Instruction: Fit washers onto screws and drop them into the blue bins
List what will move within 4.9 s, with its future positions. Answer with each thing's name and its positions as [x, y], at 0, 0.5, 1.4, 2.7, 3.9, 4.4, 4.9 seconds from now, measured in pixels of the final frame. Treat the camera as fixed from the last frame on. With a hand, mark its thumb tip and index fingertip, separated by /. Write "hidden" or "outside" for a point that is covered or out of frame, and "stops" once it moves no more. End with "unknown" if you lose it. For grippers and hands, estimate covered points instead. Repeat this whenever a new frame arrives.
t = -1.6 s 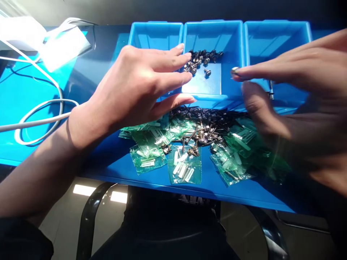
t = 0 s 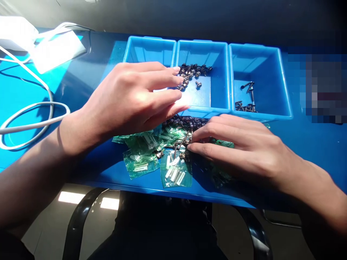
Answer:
short silver screw with washer: [188, 144] [203, 130] hidden [222, 98] hidden hidden hidden
short silver screw with washer: hidden hidden hidden hidden [192, 135] [207, 127] [213, 119]
left hand: [180, 110]/[176, 102] [186, 124]/[194, 101] [197, 140]/[213, 120] [193, 114]/[196, 97] [179, 118]/[190, 105] [179, 128]/[202, 114] [181, 121]/[205, 114]
right hand: [201, 150]/[193, 147] [217, 133]/[205, 138] [220, 124]/[215, 127] [218, 134]/[212, 106] [198, 173]/[187, 153] [222, 134]/[202, 134] [222, 122]/[209, 127]

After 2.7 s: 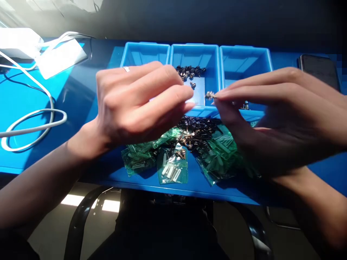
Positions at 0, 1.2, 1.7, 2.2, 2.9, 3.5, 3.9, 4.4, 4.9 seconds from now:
short silver screw with washer: hidden [184, 131] [198, 123] [202, 115] [203, 116] [197, 122] [202, 116] [203, 114] [201, 118]
left hand: [184, 111]/[186, 95] [172, 116]/[181, 103] [172, 125]/[192, 111] [175, 119]/[195, 110] [168, 131]/[198, 109] [184, 124]/[189, 119] [181, 134]/[196, 111] [173, 137]/[201, 106] [198, 166]/[214, 114]
right hand: [209, 130]/[202, 104] [190, 166]/[180, 148] [213, 129]/[194, 130] [210, 117]/[196, 121] [206, 116]/[208, 115] [205, 132]/[194, 122] [202, 115]/[201, 117] [210, 115]/[209, 121] [211, 116]/[191, 121]

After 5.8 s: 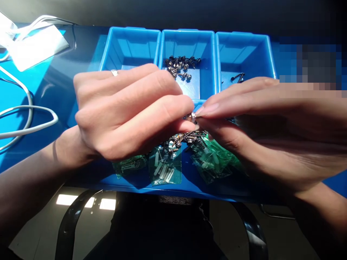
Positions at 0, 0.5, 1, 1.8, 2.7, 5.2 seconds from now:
short silver screw with washer: [194, 116] [206, 98] hidden hidden hidden hidden
short silver screw with washer: hidden hidden hidden [177, 133] [191, 106] hidden
left hand: [176, 132]/[186, 108] [162, 125]/[177, 102] [165, 103]/[175, 93] [154, 108]/[162, 95] [180, 143]/[205, 78] [169, 97]/[180, 64]
right hand: [204, 114]/[198, 119] [217, 104]/[217, 80] [203, 140]/[188, 136] [185, 140]/[181, 137] [207, 110]/[203, 105] [201, 158]/[186, 131]

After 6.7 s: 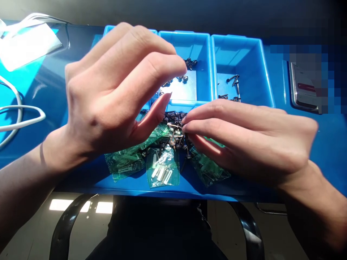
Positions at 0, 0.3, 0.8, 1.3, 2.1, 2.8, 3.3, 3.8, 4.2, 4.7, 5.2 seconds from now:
long black screw: [183, 127] [181, 127] [190, 122] [196, 121] [192, 122] [193, 113] [197, 110] [219, 76] [219, 76] [219, 76] hidden
left hand: [163, 105]/[178, 70] [163, 103]/[179, 75] [163, 107]/[180, 76] [185, 147]/[200, 100] [172, 131]/[185, 115] [204, 149]/[189, 99] [172, 120]/[183, 104] [155, 100]/[172, 78] [157, 98]/[168, 83] [152, 98]/[169, 81] [180, 121]/[186, 104]
right hand: [190, 127]/[190, 135] [188, 126]/[188, 131] [197, 119]/[190, 121] [206, 121]/[198, 118] [198, 119]/[196, 121] [204, 105]/[201, 111] [210, 109]/[205, 116] unknown

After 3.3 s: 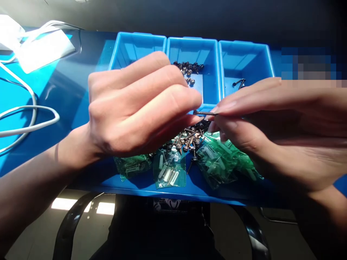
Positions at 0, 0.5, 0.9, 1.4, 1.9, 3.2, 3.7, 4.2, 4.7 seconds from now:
long black screw: [205, 113] [229, 81] [229, 81] [229, 81] hidden hidden hidden hidden hidden
black countersunk screw: hidden hidden hidden [185, 137] hidden [205, 114] [206, 109] [207, 111] [209, 107]
left hand: [183, 122]/[195, 107] [164, 102]/[182, 82] [166, 101]/[178, 87] [162, 101]/[180, 85] [190, 123]/[196, 107] unknown

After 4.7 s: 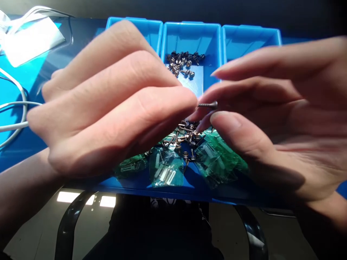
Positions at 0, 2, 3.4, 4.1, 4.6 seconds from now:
black countersunk screw: [208, 105] [229, 76] hidden hidden hidden
long black screw: hidden hidden [200, 114] [199, 116] [203, 120]
left hand: [184, 158]/[230, 91] [156, 131]/[187, 92] [176, 140]/[194, 104] [170, 153]/[196, 108] [179, 152]/[188, 107]
right hand: [208, 108]/[219, 90] [207, 146]/[193, 133] [248, 121]/[213, 120] [206, 113]/[205, 114] [212, 121]/[204, 120]

